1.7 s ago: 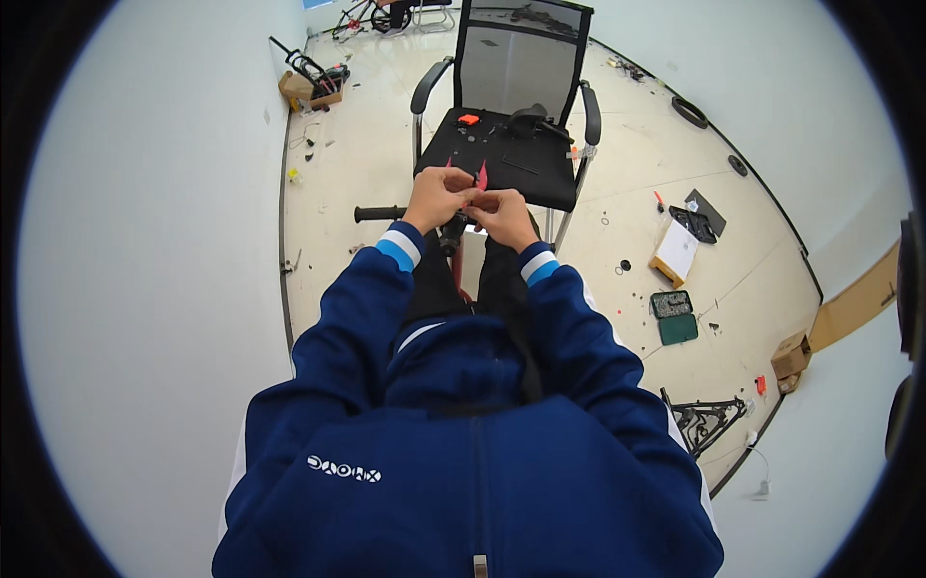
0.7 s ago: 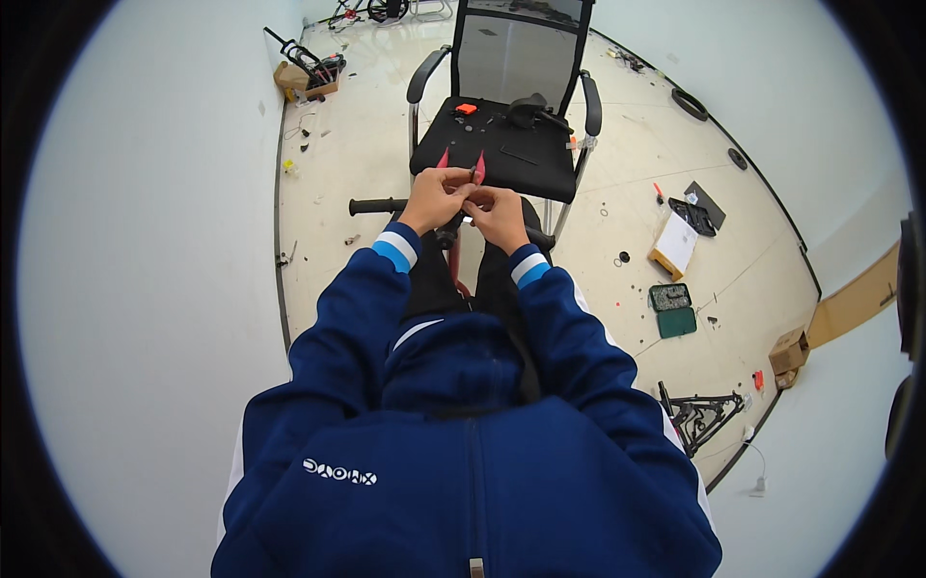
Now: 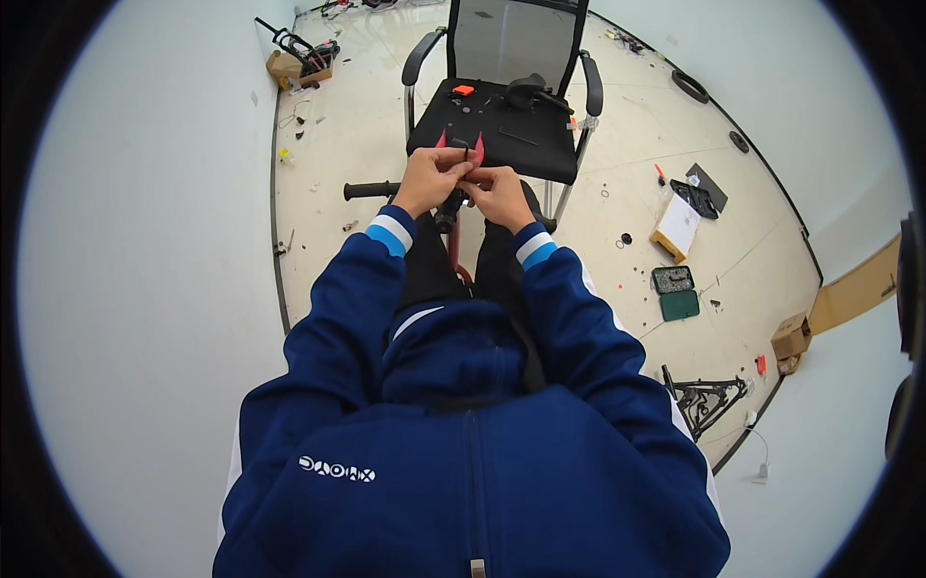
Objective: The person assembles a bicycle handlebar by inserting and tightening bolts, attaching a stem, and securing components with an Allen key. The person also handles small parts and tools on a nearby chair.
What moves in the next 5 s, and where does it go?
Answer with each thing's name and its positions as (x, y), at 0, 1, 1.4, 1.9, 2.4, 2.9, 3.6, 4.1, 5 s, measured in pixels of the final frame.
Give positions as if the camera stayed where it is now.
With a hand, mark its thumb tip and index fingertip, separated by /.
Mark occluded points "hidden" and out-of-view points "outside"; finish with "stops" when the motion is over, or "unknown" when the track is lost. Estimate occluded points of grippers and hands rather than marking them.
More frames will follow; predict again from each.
black Allen key: (467, 153) (465, 155) (472, 157) (473, 143) (472, 140) (470, 143) (471, 142) (472, 139) (454, 138)
left hand: (473, 165)/(472, 157) (466, 166)/(460, 158) (465, 166)/(468, 156) (474, 157)/(472, 147) (470, 153)/(469, 144) (470, 154)/(465, 145) (471, 155)/(468, 147) (472, 149)/(472, 138) (457, 148)/(447, 141)
right hand: (460, 187)/(460, 182) (460, 183)/(464, 176) (461, 183)/(463, 178) (463, 166)/(466, 163) (464, 166)/(467, 162) (462, 168)/(464, 163) (461, 164)/(466, 161) (465, 166)/(462, 164) (444, 164)/(448, 159)

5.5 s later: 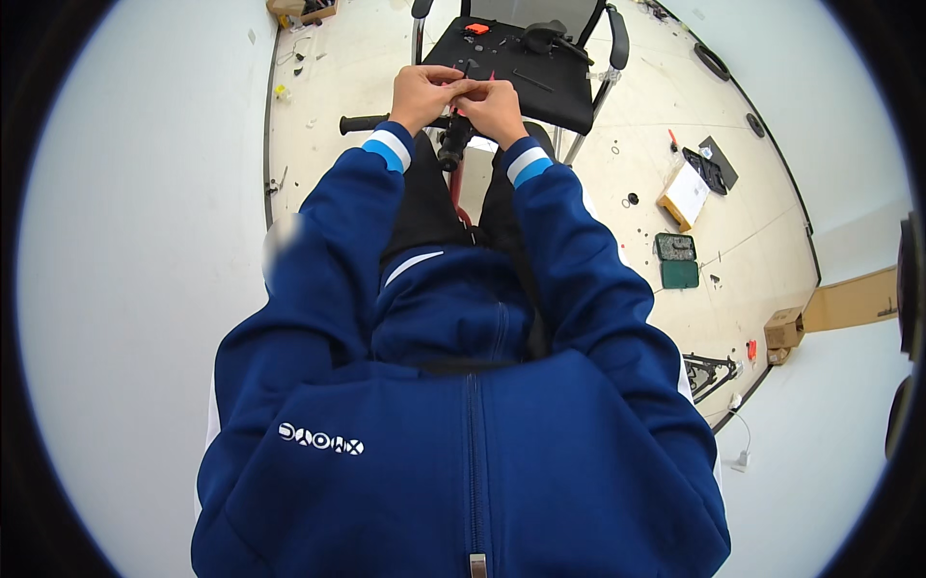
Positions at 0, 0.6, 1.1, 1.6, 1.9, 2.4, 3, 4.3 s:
black Allen key: (466, 74) (504, 101) (491, 92) stops
left hand: (468, 82)/(461, 76) (503, 107)/(498, 99) (490, 102)/(484, 94) (486, 101)/(486, 92) (484, 100)/(482, 91) (485, 104)/(478, 96) stops
right hand: (453, 94)/(456, 93) (488, 115)/(489, 110) (476, 112)/(481, 108) (476, 118)/(475, 117) (473, 115)/(478, 108) stops

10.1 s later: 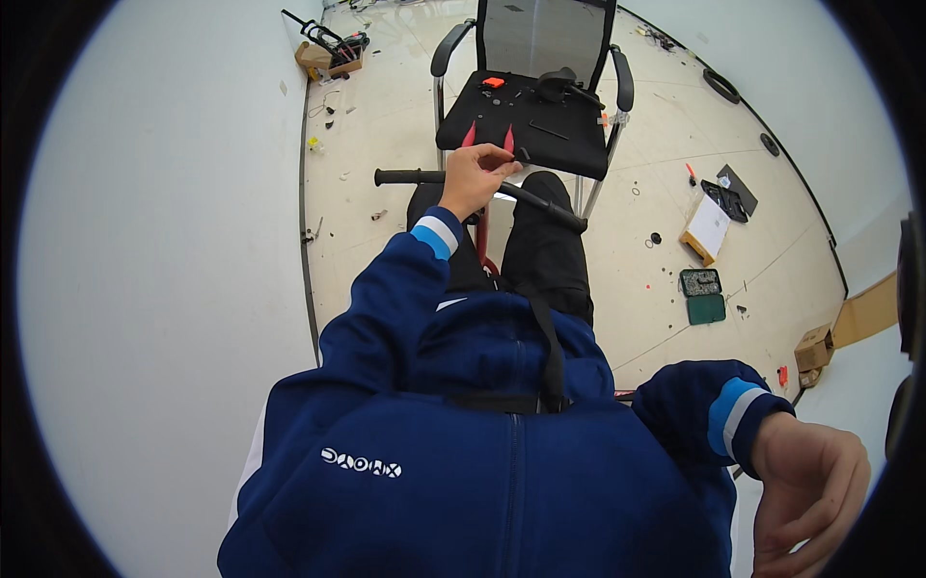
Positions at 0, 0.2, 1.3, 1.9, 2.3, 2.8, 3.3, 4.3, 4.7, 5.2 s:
black Allen key: (518, 155) (518, 155) (527, 168) (514, 153) (512, 151) (518, 152) (510, 146) (475, 142) (485, 139) (496, 138)
left hand: (517, 166)/(512, 162) (518, 166)/(514, 162) (525, 170)/(518, 164) (512, 166)/(509, 155) (516, 161)/(515, 152) (515, 158)/(518, 149) (509, 151)/(508, 146) (480, 141)/(477, 137) (488, 145)/(484, 138) (492, 152)/(488, 142)

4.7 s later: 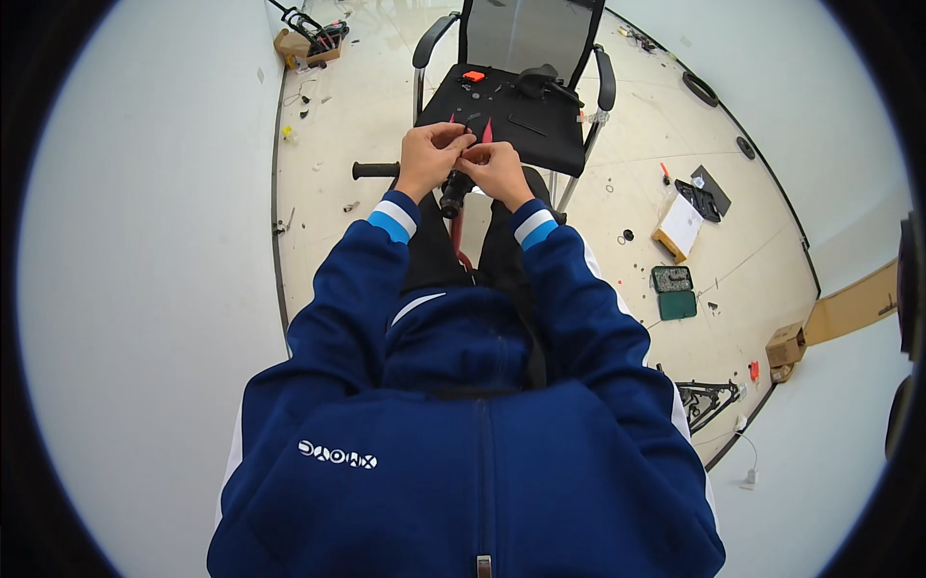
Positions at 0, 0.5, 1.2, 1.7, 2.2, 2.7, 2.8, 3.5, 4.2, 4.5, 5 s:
black Allen key: (466, 133) (477, 132) (467, 131) (469, 132) (447, 134) (493, 122) stops
left hand: (469, 138)/(465, 131) (472, 146)/(469, 136) (468, 140)/(463, 128) (472, 141)/(466, 130) (456, 118)/(445, 119) (503, 130)/(489, 125) (503, 134)/(492, 129) (496, 137)/(500, 129) (492, 134)/(491, 127) (496, 137)/(491, 129) (495, 135)/(502, 129)
right hand: (457, 163)/(466, 158) (457, 164)/(465, 159) (454, 161)/(461, 157) (452, 168)/(461, 161) (461, 160)/(466, 158) (485, 153)/(490, 152) (481, 155)/(489, 153) stops

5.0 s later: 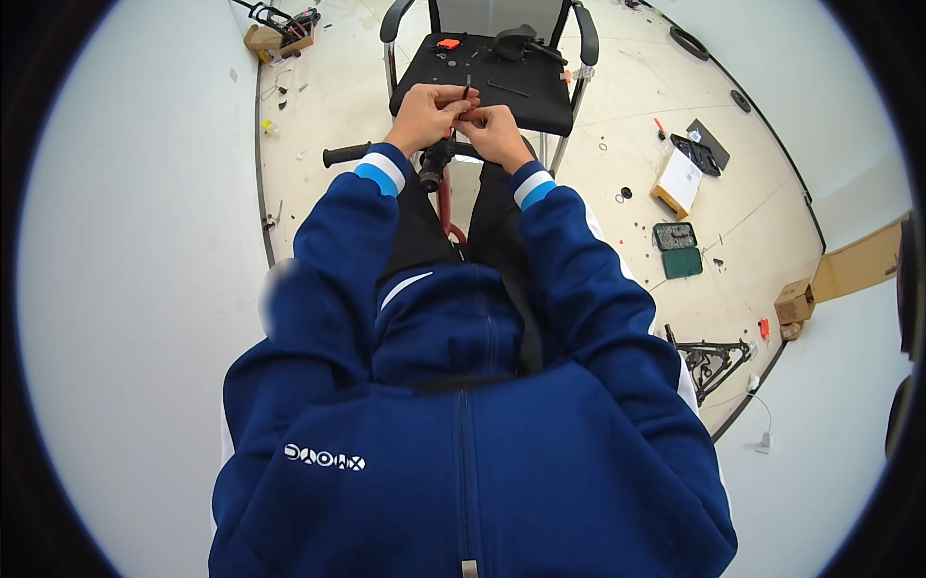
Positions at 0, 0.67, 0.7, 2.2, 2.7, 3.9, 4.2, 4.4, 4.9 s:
black Allen key: (466, 92) (478, 97) (476, 98) (462, 99) (442, 89) (464, 105) (465, 102) (455, 99) (448, 102)
left hand: (468, 103)/(476, 95) (469, 100)/(477, 93) (470, 100)/(478, 92) (470, 105)/(460, 97) (456, 84)/(437, 82) (460, 103)/(466, 93) (464, 108)/(468, 98) (462, 106)/(454, 101) (453, 101)/(454, 96)

